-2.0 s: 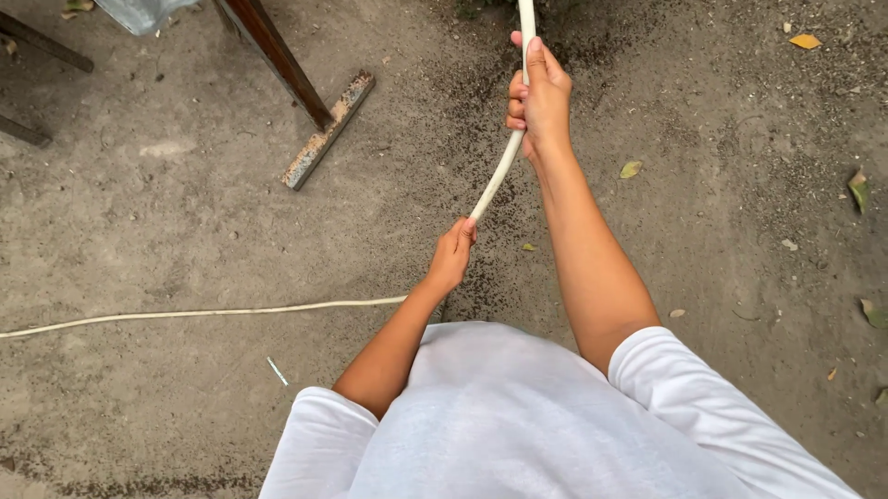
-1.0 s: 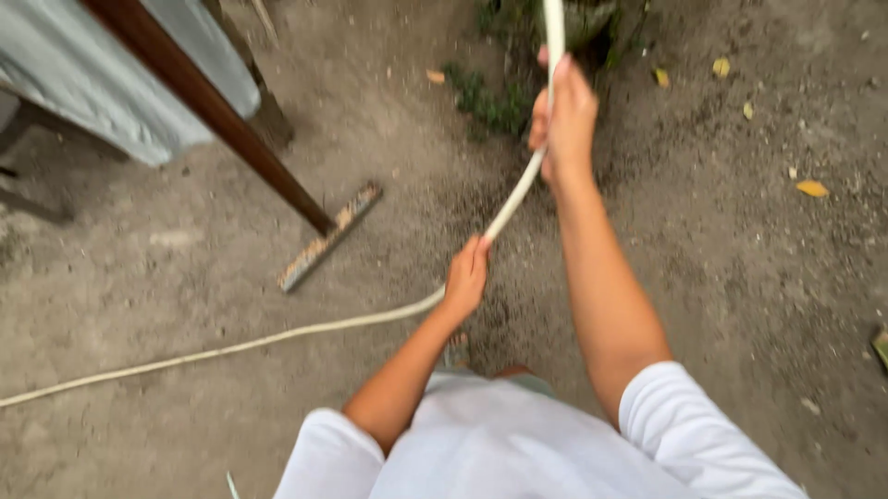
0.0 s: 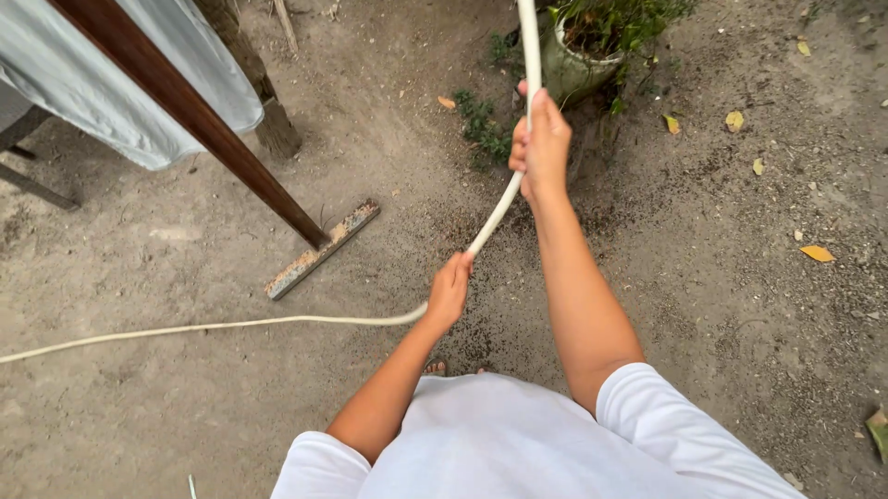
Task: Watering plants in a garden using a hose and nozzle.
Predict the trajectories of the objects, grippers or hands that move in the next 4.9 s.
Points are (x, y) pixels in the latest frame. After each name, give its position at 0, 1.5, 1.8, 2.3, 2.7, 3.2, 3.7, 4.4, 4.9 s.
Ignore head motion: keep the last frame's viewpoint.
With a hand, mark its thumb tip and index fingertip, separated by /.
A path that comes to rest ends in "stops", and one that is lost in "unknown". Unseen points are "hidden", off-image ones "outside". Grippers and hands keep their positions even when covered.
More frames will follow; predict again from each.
white garden hose with orange and black nozzle: (499, 212) (470, 216) (471, 224) (468, 254) (477, 257) (493, 259) (496, 261) (479, 261) (521, 274)
left hand: (465, 256)/(468, 274) (444, 257)/(451, 277) (447, 270)/(453, 288) (448, 298)/(456, 318) (453, 301)/(459, 320) (465, 301)/(468, 319) (466, 300)/(469, 318) (456, 301)/(461, 320) (483, 305)/(482, 325)
right hand: (543, 94)/(518, 86) (510, 98)/(482, 83) (494, 110)/(468, 101) (475, 153)/(457, 153) (495, 157)/(477, 155) (521, 161)/(502, 157) (529, 162)/(510, 157) (499, 159)/(481, 155) (579, 188)/(562, 182)

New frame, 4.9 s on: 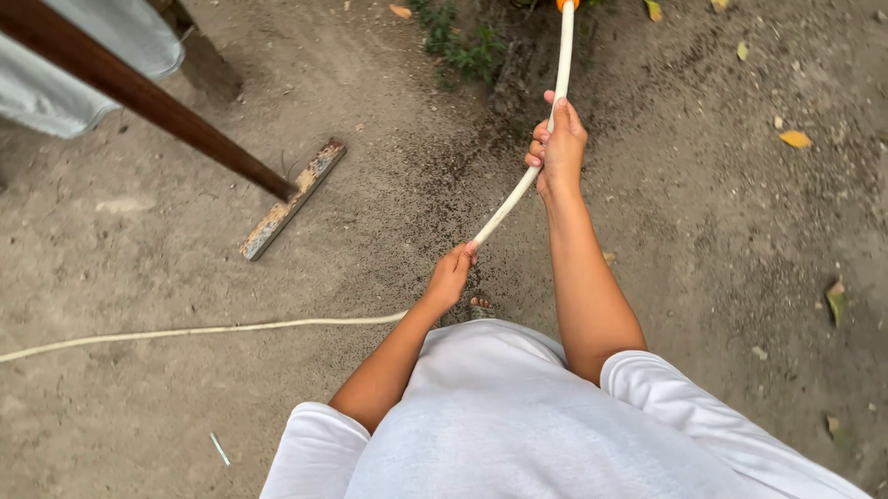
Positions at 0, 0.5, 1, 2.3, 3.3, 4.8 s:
white garden hose with orange and black nozzle: (506, 207) (522, 214) (632, 234) outside outside outside
left hand: (469, 244)/(470, 264) (480, 249)/(479, 268) (586, 257)/(571, 273) outside/(885, 171) outside outside
right hand: (563, 101)/(543, 96) (592, 118)/(572, 111) (705, 140)/(685, 136) outside outside outside

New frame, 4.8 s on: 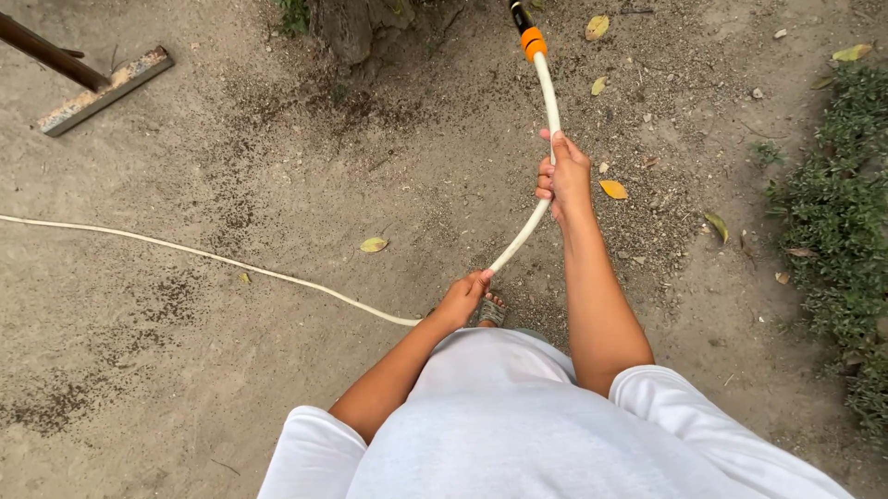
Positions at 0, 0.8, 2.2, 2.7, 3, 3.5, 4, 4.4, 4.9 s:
white garden hose with orange and black nozzle: (523, 236) (521, 242) (510, 254) (515, 262) (512, 266) (500, 287) (567, 317) (652, 365) (713, 449)
left hand: (488, 272)/(485, 292) (486, 276)/(483, 296) (477, 290)/(473, 309) (479, 296)/(481, 307) (478, 299)/(478, 313) (469, 319)/(468, 335) (516, 325)/(507, 336) (589, 363)/(571, 364) (637, 433)/(619, 435)
right hand: (560, 134)/(540, 134) (563, 141)/(543, 139) (550, 156)/(532, 154) (556, 165)/(537, 164) (549, 169)/(531, 167) (529, 191)/(514, 186) (664, 250)/(648, 234) (808, 329)/(788, 300) outside/(868, 396)

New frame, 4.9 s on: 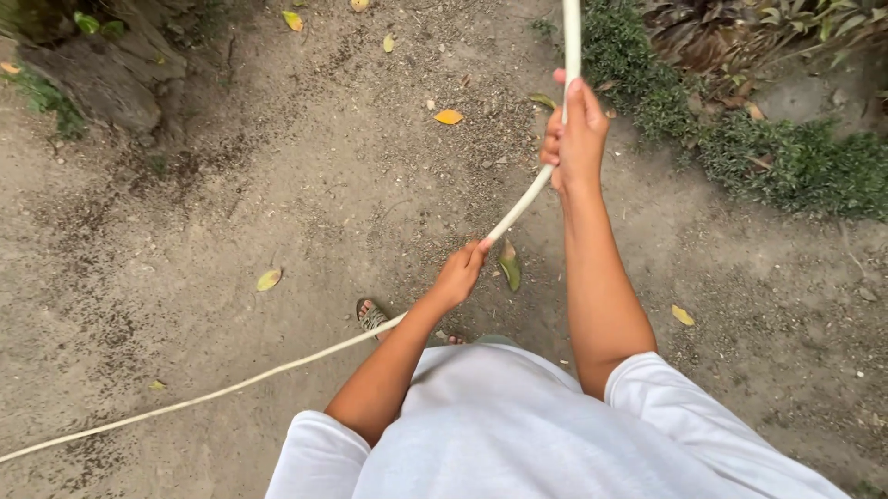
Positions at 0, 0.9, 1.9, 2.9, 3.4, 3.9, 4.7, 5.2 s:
white garden hose with orange and black nozzle: (520, 207) (534, 102) (576, 64) (542, 90) (556, 95) (573, 99) (592, 107) (529, 117)
left hand: (482, 244)/(481, 260) (496, 145)/(491, 168) (533, 107)/(527, 131) (508, 135)/(503, 163) (519, 132)/(511, 160) (532, 132)/(524, 158) (543, 133)/(530, 158) (490, 154)/(484, 177)
right hand: (577, 86)/(555, 76) outside outside outside outside outside (697, 20)/(677, 16) (599, 8)/(579, 7)

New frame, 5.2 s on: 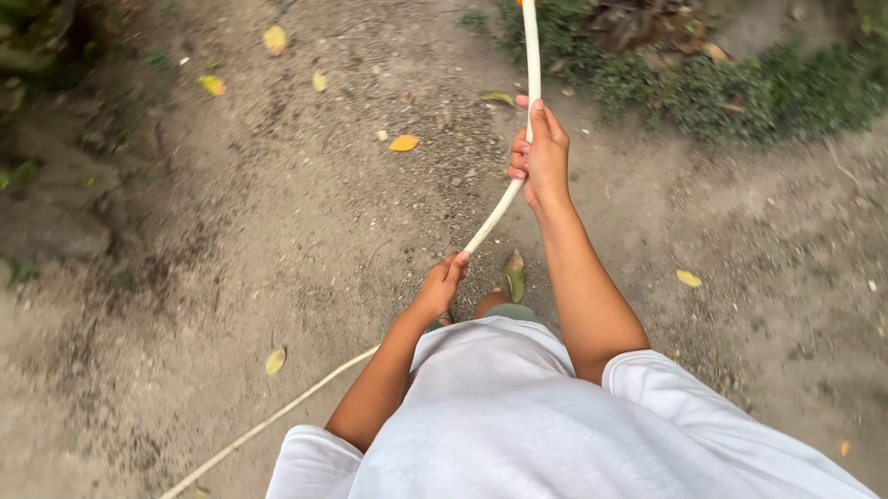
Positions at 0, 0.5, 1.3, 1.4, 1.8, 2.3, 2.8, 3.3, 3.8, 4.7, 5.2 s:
white garden hose with orange and black nozzle: (494, 218) (477, 261) (589, 400) (574, 415) (496, 493) outside outside outside outside outside outside
left hand: (463, 255)/(463, 273) (455, 300)/(461, 313) (543, 429)/(534, 434) (531, 445)/(523, 448) outside outside outside outside outside outside outside
right hand: (540, 105)/(517, 101) (495, 156)/(474, 155) (675, 329)/(653, 316) (650, 340)/(629, 328) (553, 419)/(533, 402) outside/(494, 490) outside outside outside outside outside

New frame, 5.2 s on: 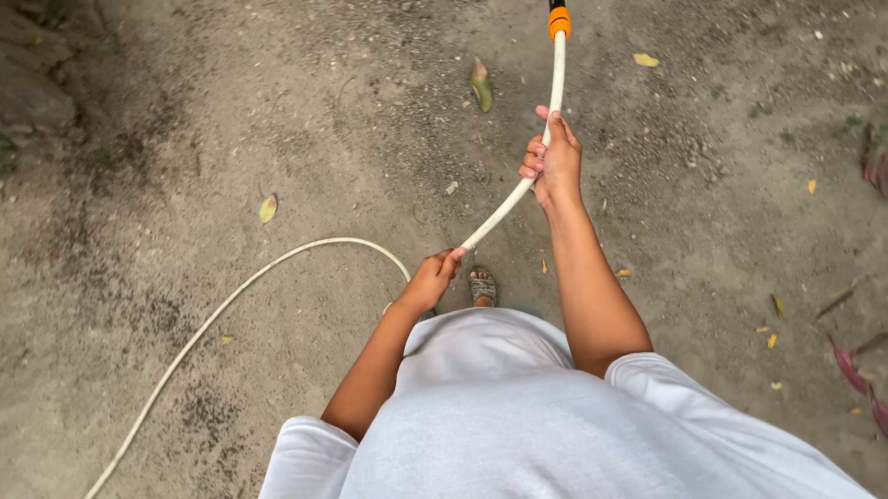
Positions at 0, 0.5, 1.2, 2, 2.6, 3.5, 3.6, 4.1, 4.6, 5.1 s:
white garden hose with orange and black nozzle: (499, 213) (542, 223) (496, 223) (540, 240) (583, 237) (778, 329) (778, 351) (843, 397) outside outside
left hand: (461, 251)/(456, 272) (497, 247)/(485, 267) (457, 255)/(452, 276) (491, 262)/(479, 280) (546, 275)/(536, 294) (747, 370)/(717, 377) (749, 392)/(722, 400) (805, 434)/(772, 439) outside outside
right hand: (559, 113)/(539, 111) (636, 138)/(614, 131) (561, 130)/(541, 124) (638, 166)/(619, 157) (632, 139)/(611, 135) (858, 230)/(824, 226) (850, 252)/(813, 246) outside/(887, 299) outside outside

